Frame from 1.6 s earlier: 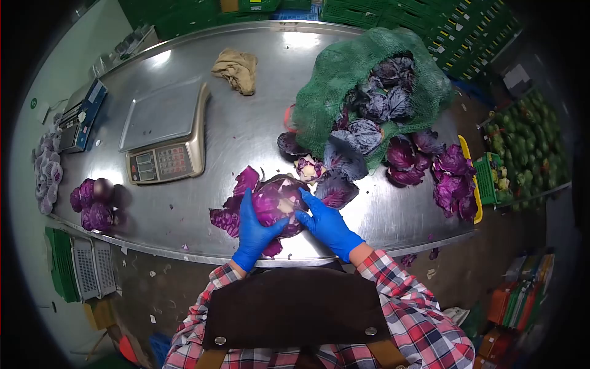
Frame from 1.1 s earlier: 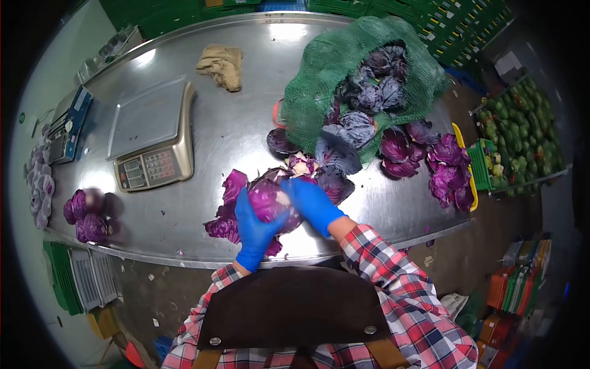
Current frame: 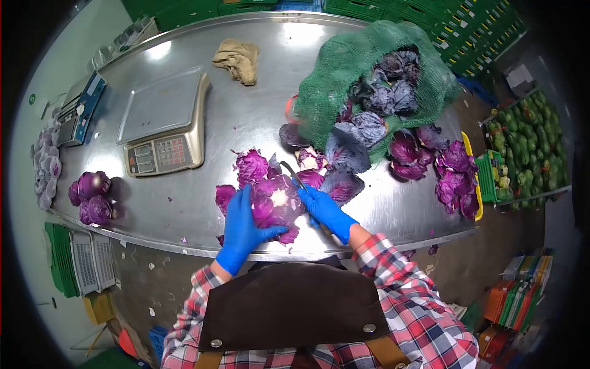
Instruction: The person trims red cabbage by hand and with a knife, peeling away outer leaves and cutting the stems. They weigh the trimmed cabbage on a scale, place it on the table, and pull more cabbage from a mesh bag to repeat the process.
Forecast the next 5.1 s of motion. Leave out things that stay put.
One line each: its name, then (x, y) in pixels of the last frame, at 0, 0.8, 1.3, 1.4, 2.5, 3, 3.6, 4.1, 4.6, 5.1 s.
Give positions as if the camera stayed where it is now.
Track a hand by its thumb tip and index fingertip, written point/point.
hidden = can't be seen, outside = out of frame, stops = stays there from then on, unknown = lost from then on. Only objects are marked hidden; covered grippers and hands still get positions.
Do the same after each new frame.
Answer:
red cabbage head: (275, 203) (290, 198) (260, 213) (259, 213) (239, 211) (250, 193) (257, 198) (257, 199) (260, 189) (263, 192)
curved knife with wooden handle: (300, 183) (312, 161) (312, 169) (294, 164) (278, 160) (280, 154) (283, 148) (288, 164) (293, 182) (299, 201)
pile of loose purple cabbage leaves: (246, 177) (246, 177) (246, 177) (246, 177) (246, 177) (246, 177) (259, 162) (244, 171) stops
large purple cabbage leaf: hidden (302, 176) (296, 182) (283, 183) (320, 179) stops
left hand: (282, 230)/(246, 186) (298, 215)/(273, 182) (255, 237)/(233, 203) (257, 205)/(239, 184) (216, 214)/(231, 206) (260, 204)/(219, 174) (272, 217)/(230, 188) (273, 216)/(226, 192) (280, 205)/(234, 184) (266, 209)/(236, 190)
right hand: (298, 193)/(297, 187) (311, 171)/(311, 180) (299, 185)/(307, 174) (291, 183)/(298, 172) (274, 181)/(274, 165) (268, 192)/(269, 169) (285, 150)/(287, 154) (274, 201)/(283, 179) (278, 186)/(283, 174) (292, 184)/(284, 188)

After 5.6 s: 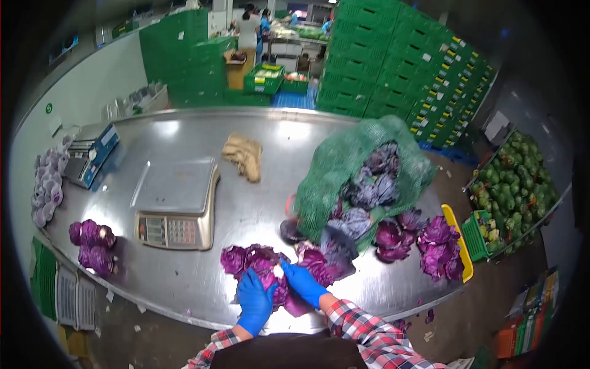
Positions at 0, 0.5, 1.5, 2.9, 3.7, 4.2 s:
curved knife with wooden handle: (287, 263) (298, 259) (296, 287) hidden hidden hidden
left hand: (274, 286)/(249, 270) (281, 292)/(255, 275) (270, 294)/(247, 277) (263, 282)/(239, 269) (266, 302)/(238, 285) (292, 301)/(267, 278)
right hand: (284, 262)/(278, 265) (300, 262)/(291, 272) (300, 296)/(301, 288) (303, 279)/(307, 282) (288, 272)/(291, 259) (287, 273)/(290, 266)

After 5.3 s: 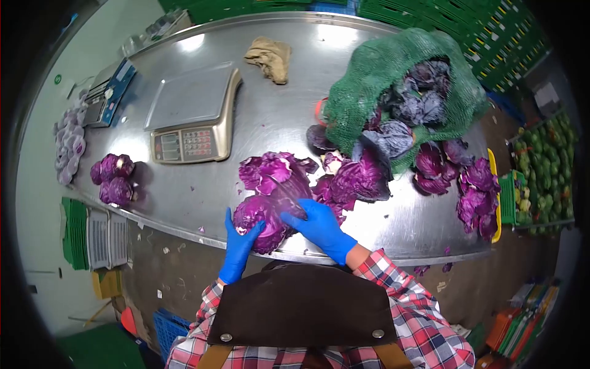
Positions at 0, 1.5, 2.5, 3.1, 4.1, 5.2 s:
red cabbage head: (258, 221) (313, 221) (309, 237) (300, 236) (193, 104) (192, 88)
curved knife with wooden handle: (290, 198) (327, 187) (339, 205) (369, 205) hidden (315, 213)
pile of loose purple cabbage leaves: (277, 177) (277, 177) (277, 177) (277, 177) (290, 183) (343, 170)
left hand: (261, 223)/(230, 208) (309, 240)/(293, 197) (309, 233)/(284, 206) (286, 238)/(276, 217) (197, 83)/(188, 84) (200, 82)/(174, 76)
right hand: (285, 216)/(290, 205) (328, 199)/(326, 192) (330, 216)/(327, 221) (358, 209)/(345, 216) (280, 241)/(277, 212) (317, 229)/(321, 218)

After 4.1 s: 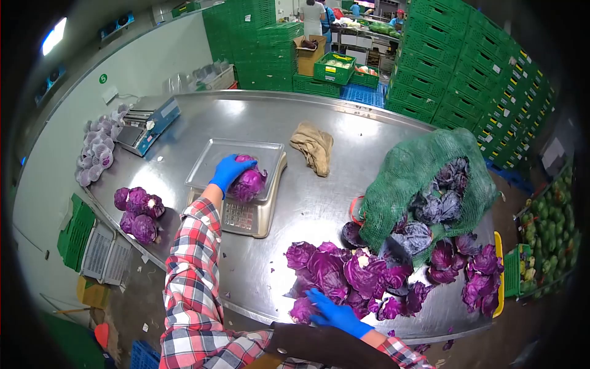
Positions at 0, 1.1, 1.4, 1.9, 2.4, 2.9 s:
red cabbage head: (246, 180) (247, 165) (236, 165) (257, 256) (242, 279) (165, 250)
curved knife with wooden handle: hidden (340, 298) (343, 299) (285, 269) (314, 270) (335, 297)
pile of loose purple cabbage leaves: (327, 272) (370, 263) stops
left hand: (253, 161)/(241, 157) (256, 161)/(229, 145) (234, 155)/(222, 155) (247, 255)/(250, 250) (226, 277)/(242, 270) (207, 244)/(192, 236)
right hand: (309, 318)/(310, 294) (341, 312)/(345, 302) (338, 314)/(339, 305) (281, 290)/(284, 263) (299, 283)/(299, 278) (327, 309)/(329, 302)

